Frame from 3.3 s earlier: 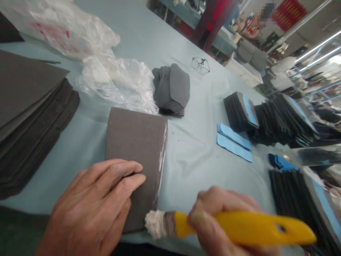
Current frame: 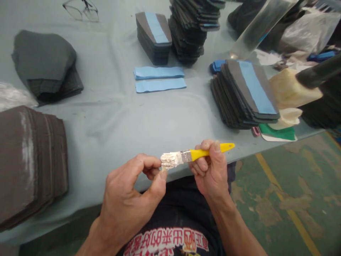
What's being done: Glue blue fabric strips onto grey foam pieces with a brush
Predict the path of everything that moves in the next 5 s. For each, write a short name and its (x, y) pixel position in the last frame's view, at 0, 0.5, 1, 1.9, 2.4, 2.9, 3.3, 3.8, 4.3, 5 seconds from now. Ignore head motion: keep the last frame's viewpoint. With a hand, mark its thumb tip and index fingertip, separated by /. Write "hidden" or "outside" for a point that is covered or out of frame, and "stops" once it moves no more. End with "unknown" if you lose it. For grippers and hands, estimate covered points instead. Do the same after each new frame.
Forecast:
yellow-handled glue brush: (198, 154) (207, 171) (269, 192) (220, 189) (225, 203) (234, 198) (240, 195) (242, 206) (292, 216) (237, 194)
left hand: (156, 168)/(160, 172) (153, 175)/(160, 182) unknown
right hand: (216, 139)/(201, 152) (224, 165)/(208, 172) (321, 189)/(275, 197) (239, 180)/(223, 189) (239, 200)/(223, 203) unknown

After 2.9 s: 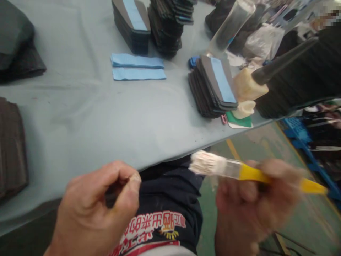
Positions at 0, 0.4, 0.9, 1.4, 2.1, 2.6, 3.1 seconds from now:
yellow-handled glue brush: (199, 165) (205, 163) (204, 169) (238, 171) (203, 163) (207, 178) (238, 159)
left hand: (130, 169)/(134, 185) (160, 171)/(162, 179) (159, 171)/(154, 184) (147, 177)/(151, 193) (164, 175)/(157, 186) (161, 177)/(156, 190) (155, 176)/(154, 197)

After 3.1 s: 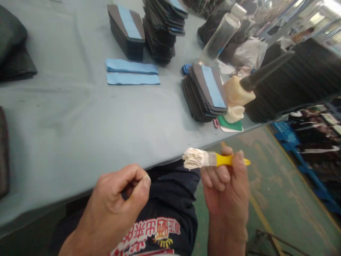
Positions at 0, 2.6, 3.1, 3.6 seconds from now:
yellow-handled glue brush: (223, 160) (192, 126) (171, 131) (163, 148)
right hand: (245, 149)/(228, 154) (209, 109)/(191, 127) (179, 117)/(174, 130) (173, 133)/(167, 148)

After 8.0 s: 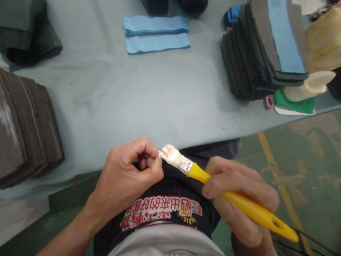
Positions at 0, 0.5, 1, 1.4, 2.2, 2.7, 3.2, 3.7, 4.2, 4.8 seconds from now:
yellow-handled glue brush: (216, 186) (216, 204) (261, 205) (225, 164) (218, 162) (216, 162) (217, 163) (224, 187) (252, 179) (230, 165)
right hand: (209, 191)/(205, 201) (218, 211)/(221, 239) (304, 229)/(287, 241) (255, 157)/(232, 170) (246, 148)/(229, 169) (244, 147)/(226, 168) (247, 153)/(226, 171) (240, 188)/(212, 199) (297, 165)/(263, 194) (248, 149)/(236, 175)

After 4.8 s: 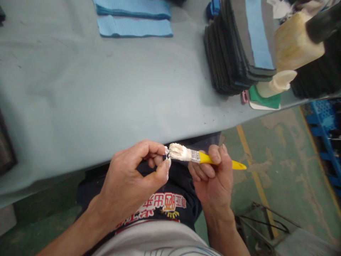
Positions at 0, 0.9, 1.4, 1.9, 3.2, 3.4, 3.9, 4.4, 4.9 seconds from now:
yellow-handled glue brush: (208, 159) (205, 160) (207, 174) (225, 166) (210, 161) (210, 165) (216, 176) (211, 178) (210, 183)
left hand: (159, 161)/(167, 160) (158, 160)/(164, 160) (153, 159)/(160, 164) (160, 163)/(165, 164) (161, 161)/(165, 163) (161, 160)/(166, 160) (155, 163)/(161, 163) (156, 164)/(162, 163) (155, 167)/(152, 180)
right hand: (223, 142)/(214, 168) (223, 143)/(210, 168) (228, 159)/(210, 187) (247, 153)/(234, 179) (229, 144)/(215, 168) (230, 148)/(215, 173) (228, 175)/(208, 187) (208, 172)/(199, 190) (200, 179)/(196, 195)

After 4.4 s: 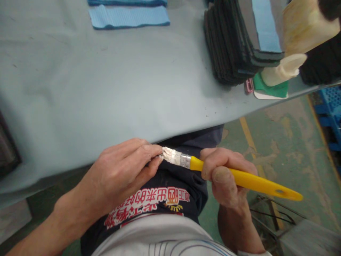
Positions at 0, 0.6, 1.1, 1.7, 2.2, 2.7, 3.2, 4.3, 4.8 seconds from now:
yellow-handled glue brush: (213, 169) (212, 175) (229, 196) (219, 185) (223, 188) (218, 197) (211, 202) (208, 194) (205, 202)
left hand: (156, 158)/(162, 156) (155, 160)/(154, 173) (131, 154)/(136, 156) (156, 161)/(163, 163) (142, 151)/(148, 161) (153, 165)/(157, 170) (157, 165)/(154, 172) (151, 168)/(158, 170) (145, 165)/(148, 177)
right hand: (210, 163)/(201, 182) (201, 170)/(198, 186) (248, 214)/(226, 218) (210, 189)/(202, 198) (218, 203)/(211, 203) (210, 218)/(202, 214) (196, 213)/(195, 209) (197, 202)/(198, 210) (191, 213)/(191, 212)

